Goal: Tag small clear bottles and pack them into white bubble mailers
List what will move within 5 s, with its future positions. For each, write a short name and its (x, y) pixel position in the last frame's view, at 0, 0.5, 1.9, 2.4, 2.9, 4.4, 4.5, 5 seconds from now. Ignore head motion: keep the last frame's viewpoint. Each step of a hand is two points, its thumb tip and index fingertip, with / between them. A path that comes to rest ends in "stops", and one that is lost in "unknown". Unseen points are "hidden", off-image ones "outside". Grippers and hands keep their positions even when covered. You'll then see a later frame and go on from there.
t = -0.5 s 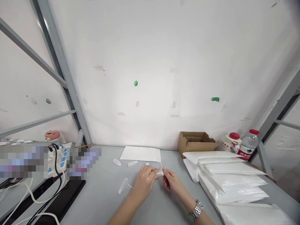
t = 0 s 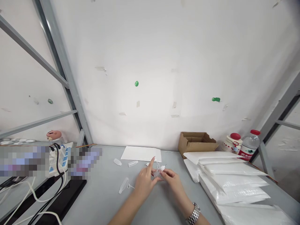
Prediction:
small clear bottle with white nozzle: (160, 171) (163, 170) (158, 174) (158, 174) (158, 174) (170, 165) stops
left hand: (160, 177)/(155, 158) (151, 162)/(152, 160) (152, 164)/(154, 162) (153, 165)/(154, 163) (154, 164)/(156, 163) (133, 164)/(134, 159) (133, 164)/(134, 160) (136, 163)/(137, 158)
right hand: (161, 170)/(160, 171) (166, 166)/(162, 167) (159, 172)/(156, 172) (160, 172)/(156, 172) (161, 172)/(157, 170) (167, 167)/(171, 160) (168, 166)/(173, 158) (165, 178)/(155, 169)

